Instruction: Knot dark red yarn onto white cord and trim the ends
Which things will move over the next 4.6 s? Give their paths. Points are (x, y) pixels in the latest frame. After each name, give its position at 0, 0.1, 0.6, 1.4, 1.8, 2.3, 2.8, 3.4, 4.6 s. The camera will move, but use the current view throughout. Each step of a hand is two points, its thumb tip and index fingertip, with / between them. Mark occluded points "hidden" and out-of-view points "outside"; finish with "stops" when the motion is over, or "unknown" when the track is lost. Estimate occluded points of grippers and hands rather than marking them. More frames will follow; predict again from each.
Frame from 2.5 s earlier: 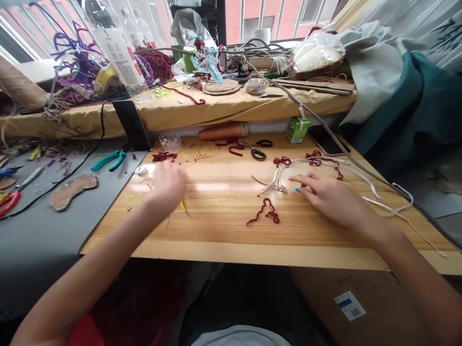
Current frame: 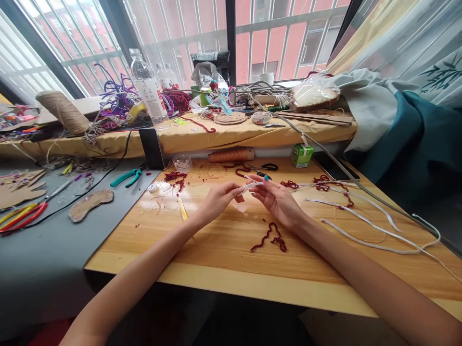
short white cord: (247, 188) (245, 186) (243, 191) (245, 201) (243, 191) (241, 190) (243, 188) (250, 198) (245, 202)
left hand: (243, 189)/(245, 194) (243, 187)/(245, 194) (244, 185)/(248, 189) (246, 191)/(245, 193) (242, 185)/(237, 187) (237, 180)/(237, 189) (238, 182)/(234, 186) (246, 193)/(249, 195) (246, 193)/(246, 204)
right hand: (262, 177)/(253, 174) (261, 178)/(251, 178) (252, 191)/(246, 190) (253, 191)/(249, 191) (247, 197)/(251, 199) (251, 196)/(246, 199) (251, 195)/(250, 191) (253, 190)/(244, 189) (244, 203)/(238, 205)

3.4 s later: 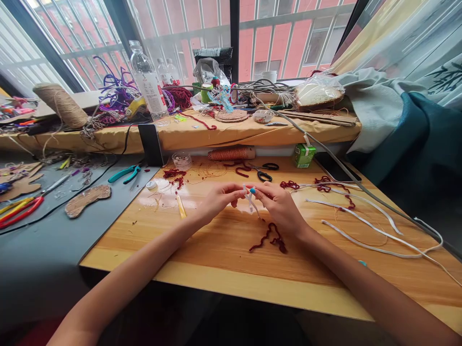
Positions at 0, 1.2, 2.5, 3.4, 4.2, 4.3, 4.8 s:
short white cord: (250, 197) (245, 201) (244, 193) (255, 181) (250, 195) (248, 198) (245, 196)
crinkled dark red yarn strand: (271, 236) (271, 236) (271, 236) (271, 236) (241, 207) stops
left hand: (246, 192)/(249, 194) (246, 192)/(246, 204) (243, 188)/(242, 188) (251, 197)/(250, 196) (247, 193)/(248, 194) (248, 194)/(248, 197) (243, 192)/(245, 191)
right hand: (253, 190)/(244, 188) (244, 203)/(238, 204) (247, 197)/(239, 192) (260, 186)/(257, 195) (254, 201)/(249, 207) (254, 203)/(247, 209) (250, 200)/(247, 208)

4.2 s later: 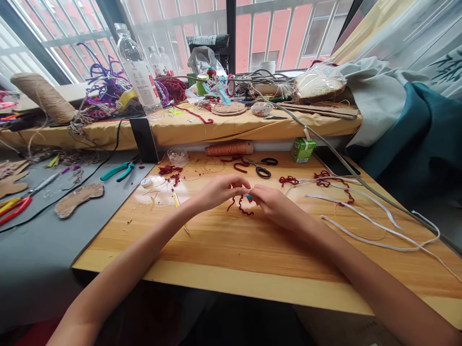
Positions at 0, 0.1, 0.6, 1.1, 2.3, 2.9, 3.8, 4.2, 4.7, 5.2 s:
crinkled dark red yarn strand: (240, 204) (241, 204) (244, 203) (241, 203) (241, 204) (246, 200) (245, 192) (240, 197) (245, 187) (243, 198)
left hand: (247, 189)/(248, 190) (247, 190)/(247, 193) (242, 188)/(244, 187) (246, 195)/(247, 192) (245, 198)/(245, 194) (245, 192)/(247, 189) (242, 193)/(247, 181) (244, 191)/(242, 184) (242, 193)/(243, 191) (247, 191)/(251, 182)
right hand: (254, 197)/(248, 204) (254, 199)/(247, 205) (249, 196)/(247, 204) (248, 193)/(251, 203) (247, 192)/(251, 206) (251, 188)/(254, 199) (250, 188)/(246, 196) stops

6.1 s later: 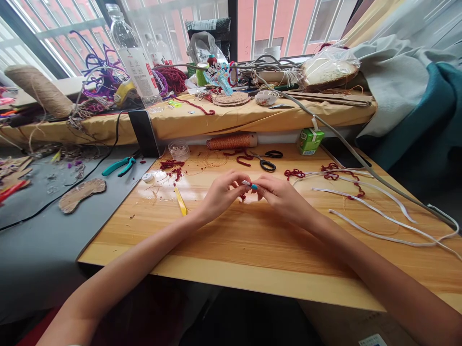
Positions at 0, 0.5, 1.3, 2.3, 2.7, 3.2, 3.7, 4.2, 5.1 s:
crinkled dark red yarn strand: (244, 195) (242, 197) (255, 199) (253, 195) (254, 192) (253, 194) (249, 192) (250, 196) (243, 198)
left hand: (251, 186)/(250, 186) (252, 188)/(250, 181) (251, 192)/(253, 194) (241, 186)/(248, 182) (241, 191)/(245, 187) (248, 185)/(250, 183) (245, 182)/(246, 183) (247, 184)/(247, 183) (242, 184)/(247, 186)

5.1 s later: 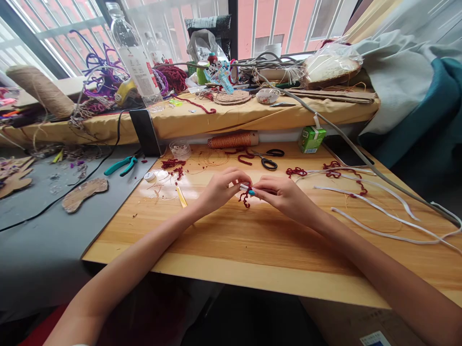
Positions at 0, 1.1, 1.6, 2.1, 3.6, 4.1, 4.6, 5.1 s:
short white cord: hidden hidden hidden (251, 176) (260, 170) (266, 175) (267, 176) (264, 179)
crinkled dark red yarn strand: (245, 197) (252, 194) (250, 193) (253, 187) (247, 183) (244, 190) stops
left hand: (244, 182)/(249, 185) (248, 189)/(253, 186) (247, 183)/(250, 182) (253, 193)/(255, 194) (245, 174)/(245, 172) (250, 179)/(249, 178) (249, 179)/(248, 178) (248, 176)/(247, 176)
right hand: (252, 191)/(249, 196) (257, 186)/(255, 193) (258, 192)/(249, 195) (262, 178)/(253, 177) (261, 173)/(261, 165) (251, 185)/(246, 182) (252, 188)/(249, 186) (246, 195)/(244, 202)

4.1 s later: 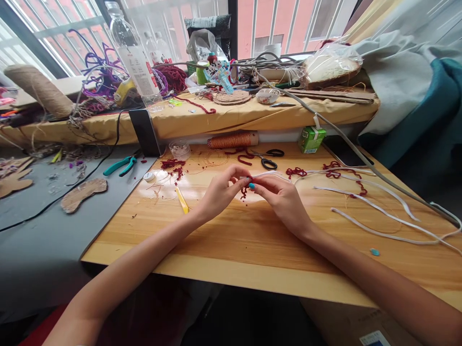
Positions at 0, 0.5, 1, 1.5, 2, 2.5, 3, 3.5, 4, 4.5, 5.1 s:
short white cord: (266, 175) (267, 176) (265, 179) (267, 212) (255, 186) (270, 188) (263, 203) (259, 180) (266, 182) (249, 181) (249, 179)
crinkled dark red yarn strand: (244, 190) (245, 191) (243, 189) (245, 207) (241, 194) (243, 193) (246, 196) (246, 183) (244, 186) (244, 186) (250, 182)
left hand: (250, 180)/(249, 178) (249, 179)/(248, 178) (248, 176)/(247, 177) (255, 203)/(255, 204) (245, 185)/(245, 186) (252, 182)/(246, 184) (246, 194)/(250, 198) (244, 179)/(247, 183) (246, 177)/(249, 179) (249, 180)/(250, 178) (250, 182)/(257, 172)
right hand: (251, 186)/(246, 182) (252, 188)/(249, 186) (246, 196)/(244, 203) (262, 187)/(258, 188) (254, 194)/(257, 197) (252, 194)/(247, 195) (262, 187)/(263, 190) (255, 191)/(254, 192) (250, 192)/(256, 194) (258, 185)/(250, 174) (255, 182)/(255, 194)

